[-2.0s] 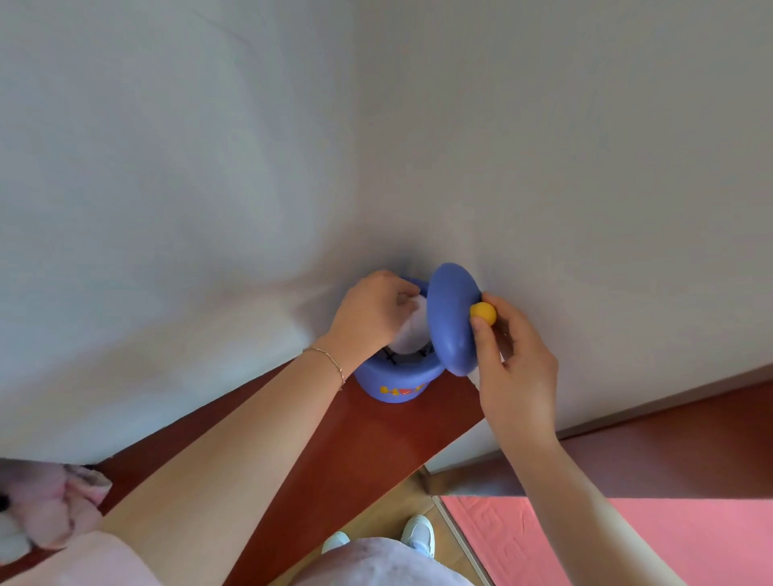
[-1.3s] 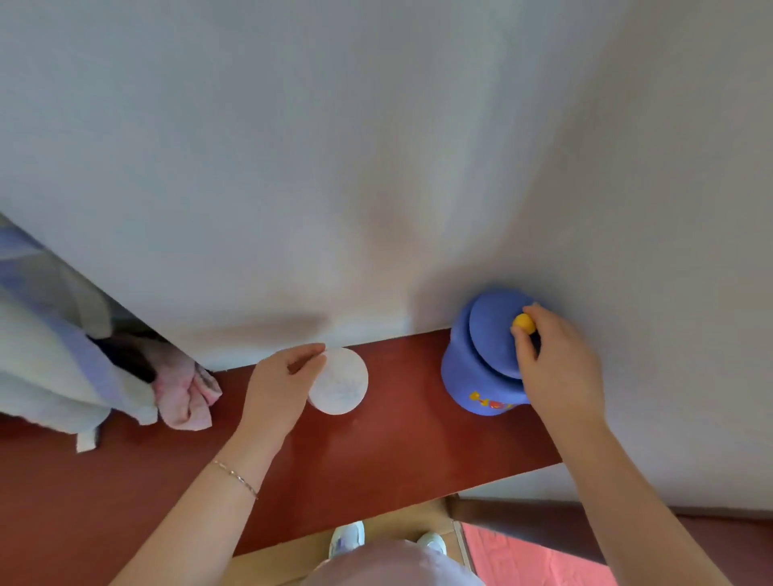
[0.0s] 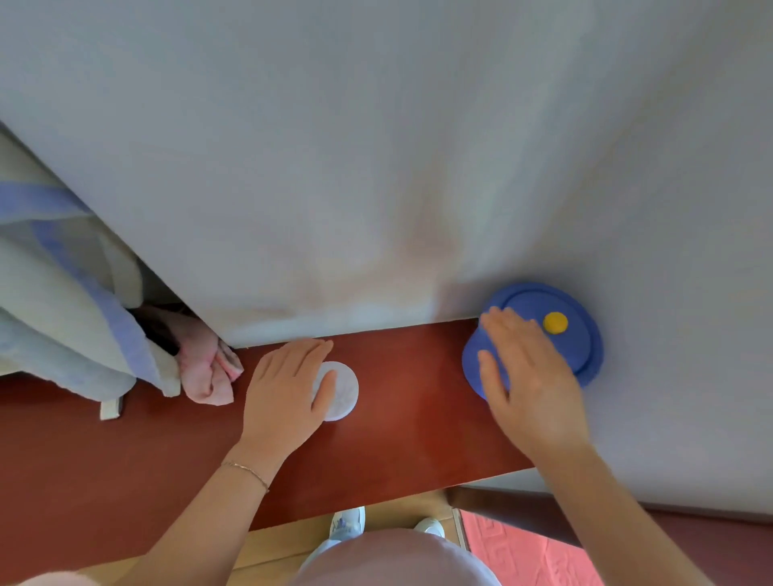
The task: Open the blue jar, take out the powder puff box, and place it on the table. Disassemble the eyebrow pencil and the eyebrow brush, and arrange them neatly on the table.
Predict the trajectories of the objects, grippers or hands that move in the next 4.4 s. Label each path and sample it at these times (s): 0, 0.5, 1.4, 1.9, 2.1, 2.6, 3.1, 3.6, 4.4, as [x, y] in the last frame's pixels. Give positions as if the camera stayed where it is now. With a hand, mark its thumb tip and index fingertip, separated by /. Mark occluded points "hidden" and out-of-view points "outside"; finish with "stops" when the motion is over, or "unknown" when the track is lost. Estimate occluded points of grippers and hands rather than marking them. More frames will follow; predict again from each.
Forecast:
left hand: [329, 367]/[323, 349] [181, 426]/[182, 399] outside unknown
right hand: [488, 348]/[490, 316] [293, 437]/[294, 393] outside outside outside outside outside outside outside

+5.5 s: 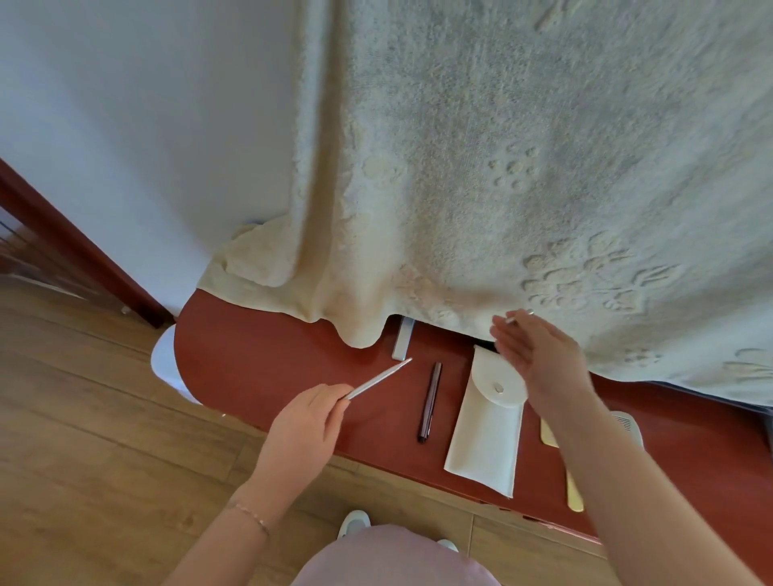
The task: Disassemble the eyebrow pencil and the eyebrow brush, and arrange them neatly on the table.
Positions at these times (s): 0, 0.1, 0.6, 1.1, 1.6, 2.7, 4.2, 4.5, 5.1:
thin white eyebrow pencil: [366, 385] [351, 394] [370, 392] [388, 398] [401, 396] [414, 390] stops
small clear pencil cap: [518, 317] [519, 317] [428, 354] [419, 358] hidden [424, 350] stops
dark eyebrow brush pen: [429, 405] [429, 405] [429, 405] [429, 405] [429, 405] [456, 395] [437, 396] [436, 399] [439, 380]
short dark pen cap: [437, 371] [437, 371] [437, 371] [437, 371] [437, 371] [474, 367] [482, 366] [458, 345] [453, 353]
left hand: [351, 395]/[354, 391] [335, 407]/[337, 401] [358, 414]/[358, 401] [389, 403]/[386, 390] [406, 401]/[401, 381] [461, 406]/[455, 403] [433, 405]/[416, 412] [433, 411]/[417, 407] [432, 403]/[418, 388]
right hand: [512, 315]/[502, 318] [515, 314]/[507, 320] [429, 343]/[428, 345] [418, 341]/[424, 356] [417, 337]/[434, 348] [472, 371]/[468, 386] [480, 358]/[476, 378] [453, 339]/[458, 356] [430, 349]/[448, 366]

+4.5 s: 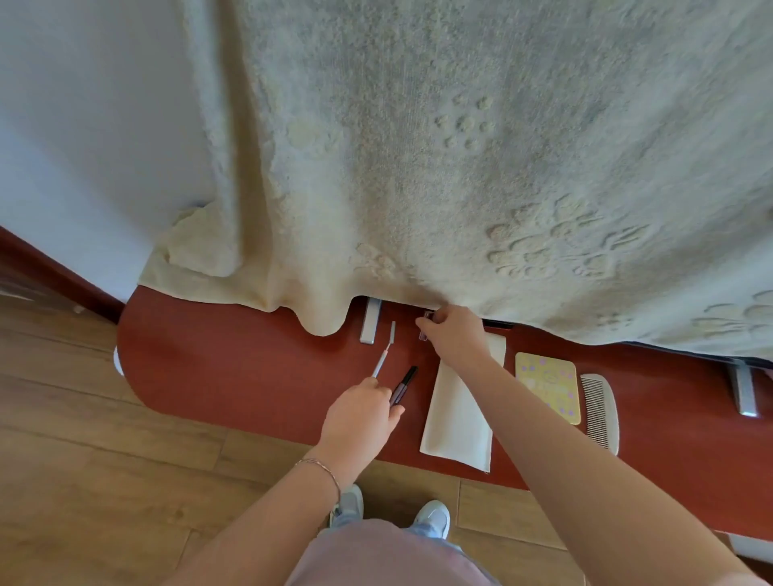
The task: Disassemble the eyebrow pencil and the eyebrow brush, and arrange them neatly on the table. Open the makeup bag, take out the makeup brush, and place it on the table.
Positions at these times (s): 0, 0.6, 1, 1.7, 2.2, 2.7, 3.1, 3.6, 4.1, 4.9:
dark eyebrow brush pen: [400, 390] [400, 372] [409, 374] [427, 409] stops
short dark pen cap: [426, 325] [420, 334] [416, 339] stops
cream makeup pouch with snap flap: [463, 404] [463, 404] [463, 404] [466, 395] [466, 409] [475, 393] [451, 417] [455, 441] [439, 443] [334, 418]
makeup brush in clear sleeve: hidden hidden hidden hidden hidden hidden hidden hidden [478, 395] [446, 402]
left hand: [406, 394]/[389, 391] [404, 386]/[390, 371] [413, 384]/[396, 361] [461, 409]/[450, 353] [452, 389]/[454, 380] [447, 380]/[468, 365] [452, 359]/[463, 361] [462, 403]/[470, 400] [446, 403]/[457, 398] [323, 385]/[338, 383]
right hand: [422, 317]/[428, 336] [400, 329]/[419, 344] [436, 317]/[445, 329] [472, 372]/[473, 341] [471, 403]/[477, 375] [498, 373]/[494, 344] [481, 377]/[470, 363] [557, 341]/[535, 328] [468, 386]/[488, 385] [468, 342]/[462, 341]

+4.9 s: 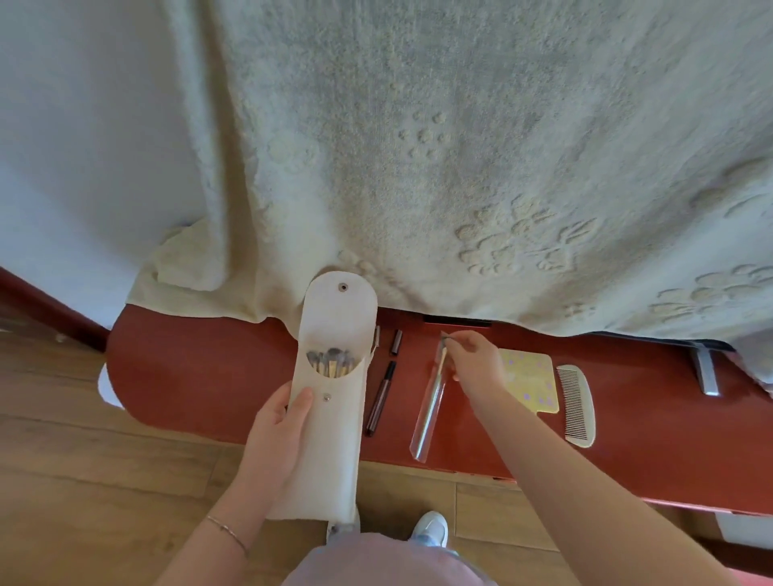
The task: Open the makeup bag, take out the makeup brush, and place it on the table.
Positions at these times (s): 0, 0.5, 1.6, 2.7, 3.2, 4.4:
cream makeup pouch with snap flap: [324, 417] [353, 430] [346, 419] [432, 415] [440, 419] [466, 406]
makeup brush in clear sleeve: [431, 398] [421, 356] stops
left hand: [312, 385]/[326, 382] [343, 394]/[355, 393] [339, 389]/[350, 390] [429, 362]/[440, 366] [460, 369]/[455, 371] [477, 364]/[468, 354]
right hand: [449, 340]/[443, 339] [434, 337]/[428, 333] [469, 335]/[468, 337] [468, 365]/[456, 354] [475, 389]/[455, 377] [496, 395]/[494, 378]

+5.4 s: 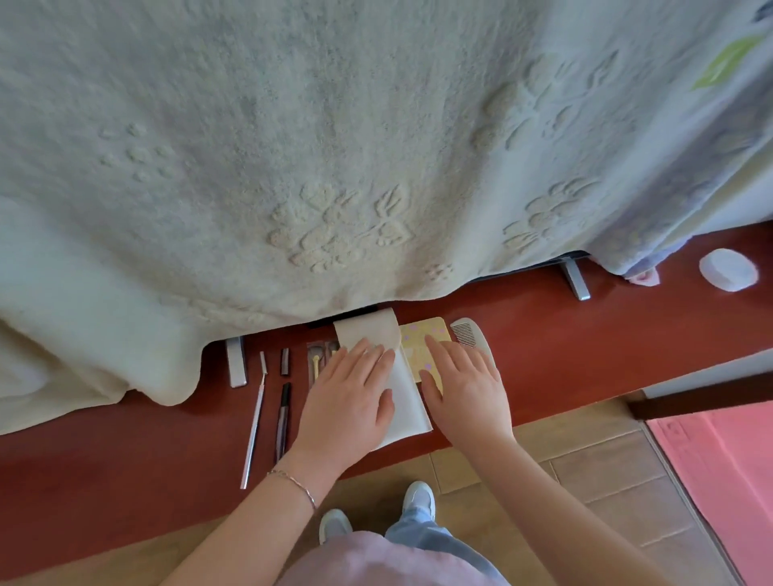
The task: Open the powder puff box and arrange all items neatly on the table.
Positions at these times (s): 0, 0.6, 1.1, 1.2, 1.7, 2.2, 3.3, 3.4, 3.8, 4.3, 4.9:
round white powder puff box: [728, 269] [728, 269] [728, 269] [728, 269] [728, 269] [728, 269] [764, 265] outside [772, 285] [673, 338] [562, 356]
left hand: [388, 392]/[387, 364] [567, 421]/[567, 395] [684, 440]/[711, 422] [704, 438]/[729, 420] [742, 345]/[753, 332] [724, 289]/[731, 271] [725, 246]/[756, 254] [735, 242]/outside [732, 262]/[746, 269] [608, 322]/[629, 317] [529, 330]/[542, 339]
right hand: [425, 371]/[430, 345] [693, 519]/[707, 494] outside outside outside outside outside/[761, 233] outside/[770, 234] outside/[756, 258] [716, 338]/[652, 298] [586, 303]/[576, 304]

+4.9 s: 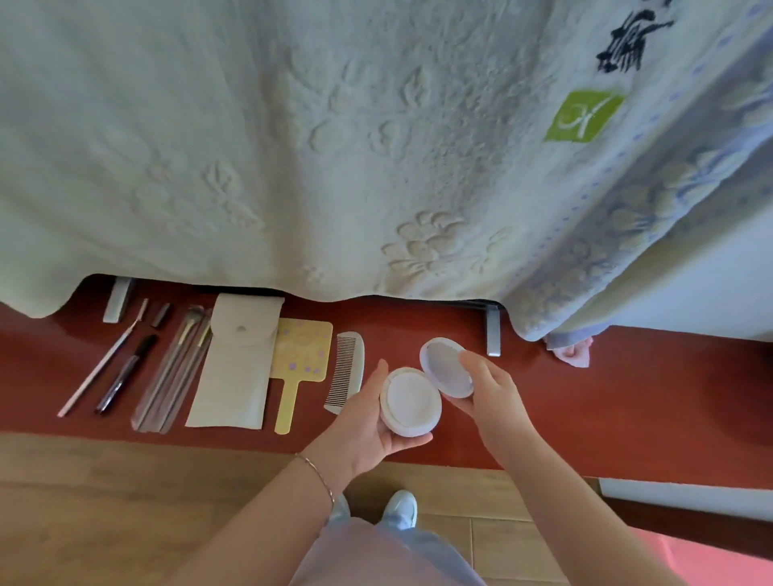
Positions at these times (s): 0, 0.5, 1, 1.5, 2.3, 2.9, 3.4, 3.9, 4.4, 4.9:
round white powder puff box: [411, 401] [436, 372] stops
yellow hand mirror: [300, 353] [300, 353] [300, 353] [300, 353] [300, 353] [312, 350] [348, 351] stops
white comb: [345, 371] [345, 371] [345, 371] [350, 359] [392, 362] [389, 365] [396, 371] [396, 372] [393, 372] [388, 372]
left hand: [392, 364]/[412, 379] [454, 391]/[418, 326] [453, 406]/[421, 346] [385, 400]/[359, 366] [392, 400]/[375, 369] [355, 392]/[325, 356] [381, 410]/[358, 386] [383, 409]/[363, 392] [369, 415]/[358, 393] [250, 415]/[257, 364]
right hand: [455, 354]/[442, 352] [473, 331]/[459, 324] [485, 330]/[469, 336] [490, 351]/[501, 329] [428, 402]/[423, 367] [386, 406]/[392, 368] [389, 405]/[397, 377] [389, 405]/[399, 379] [380, 404]/[392, 368] [324, 398]/[334, 357]

